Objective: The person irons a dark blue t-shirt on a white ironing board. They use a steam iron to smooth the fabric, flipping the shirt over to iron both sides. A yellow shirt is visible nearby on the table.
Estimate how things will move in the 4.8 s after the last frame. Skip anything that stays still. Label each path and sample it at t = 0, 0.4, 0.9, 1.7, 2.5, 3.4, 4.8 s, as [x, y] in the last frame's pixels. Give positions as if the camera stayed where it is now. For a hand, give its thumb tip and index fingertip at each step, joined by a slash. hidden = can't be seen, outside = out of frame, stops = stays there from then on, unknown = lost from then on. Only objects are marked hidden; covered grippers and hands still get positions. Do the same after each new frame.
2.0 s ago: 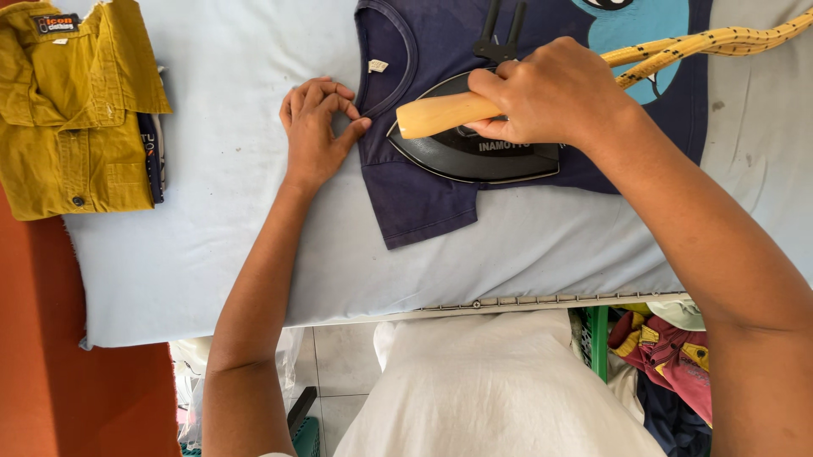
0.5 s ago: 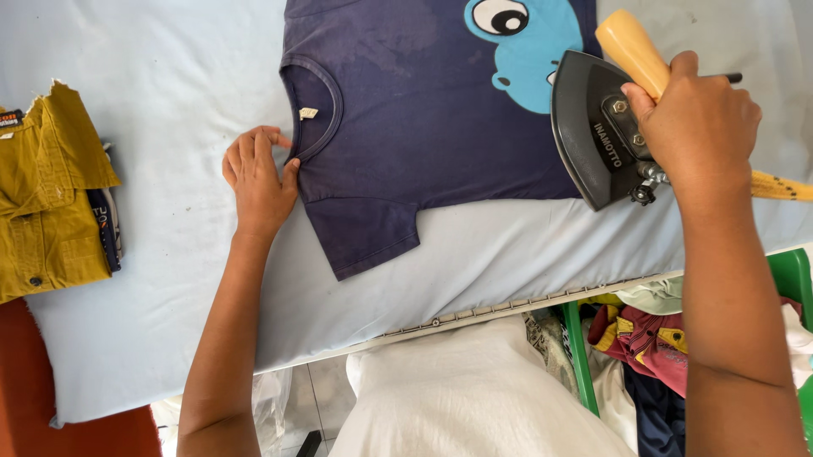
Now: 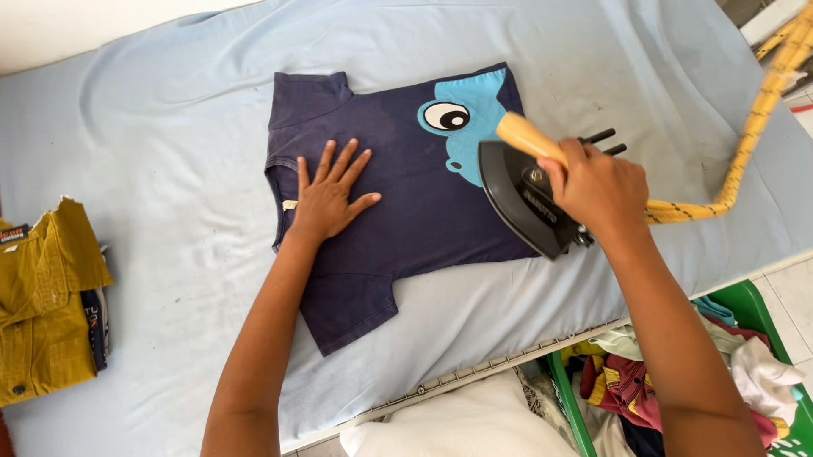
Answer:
black iron with wooden handle: [540, 190] [541, 132] [514, 137] [452, 143] [384, 173] [400, 222] [622, 107]
left hand: [378, 195]/[365, 151] [340, 173]/[328, 143] [337, 170]/[321, 138] [337, 185]/[316, 147] [308, 176]/[295, 149] [331, 194]/[330, 170] [320, 106]/[263, 86]
right hand: [544, 157]/[568, 151] [544, 98]/[568, 104] [522, 104]/[548, 103] [454, 132]/[492, 113] [373, 157]/[397, 129] [405, 209]/[431, 182] [504, 87]/[530, 54]

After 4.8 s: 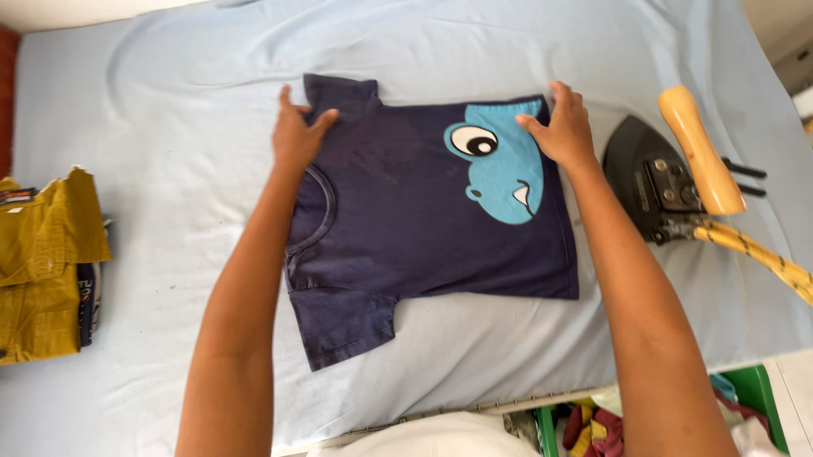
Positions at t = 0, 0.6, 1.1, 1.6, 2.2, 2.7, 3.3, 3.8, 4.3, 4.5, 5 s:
dark blue t-shirt with cartoon print: [419, 209] [410, 111] [433, 97] [423, 169] [437, 206] [443, 212] [451, 209] [470, 208] [435, 231] [435, 231] [422, 214]
left hand: [336, 116]/[283, 91] [323, 72]/[300, 45] [283, 159]/[292, 144] [335, 264]/[360, 250] [319, 338]/[358, 296] [406, 157]/[405, 125] [414, 159]/[407, 131] [542, 111]/[530, 94] unknown
right hand: [524, 118]/[554, 87] [555, 17]/[569, 9] [610, 144]/[599, 139] [552, 228]/[544, 220] [570, 265]/[579, 254] [547, 209]/[575, 177] [572, 231]/[601, 202] [584, 273]/[616, 235] [574, 298]/[612, 267] [557, 316]/[570, 294] [568, 292]/[571, 285]

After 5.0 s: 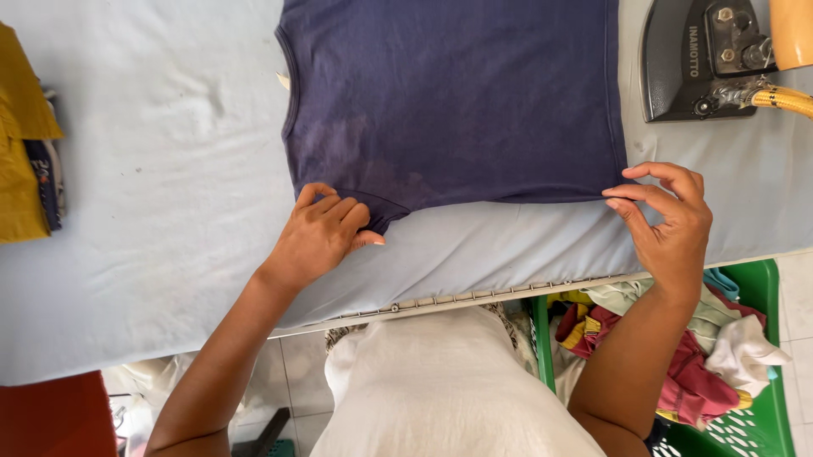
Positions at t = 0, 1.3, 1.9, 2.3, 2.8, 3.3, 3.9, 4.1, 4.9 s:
black iron with wooden handle: [714, 48] outside outside outside outside [465, 4] [441, 4] [429, 6] outside
dark blue t-shirt with cartoon print: [451, 89] [459, 61] stops
left hand: [386, 241]/[351, 229] outside outside outside outside outside outside outside outside
right hand: [605, 198]/[611, 191] outside outside outside outside outside outside outside outside

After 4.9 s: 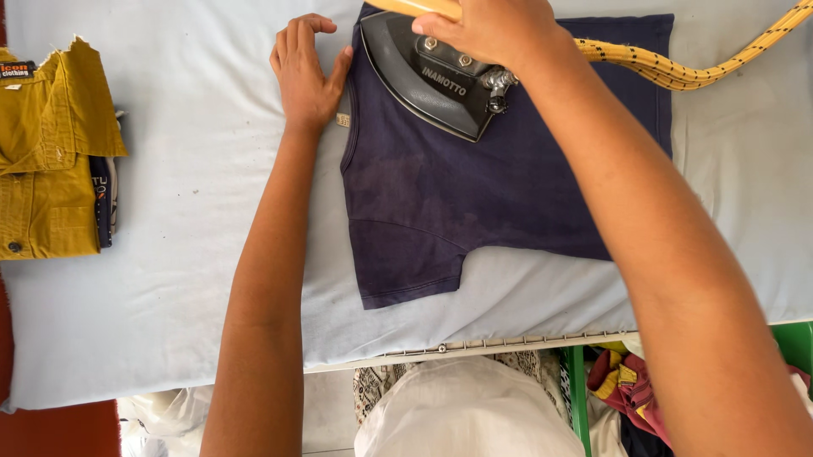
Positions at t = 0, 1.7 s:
black iron with wooden handle: [434, 66] [570, 28]
left hand: [344, 50]/[329, 33] [352, 185]/[328, 101]
right hand: [414, 31]/[441, 3] [574, 12]/outside

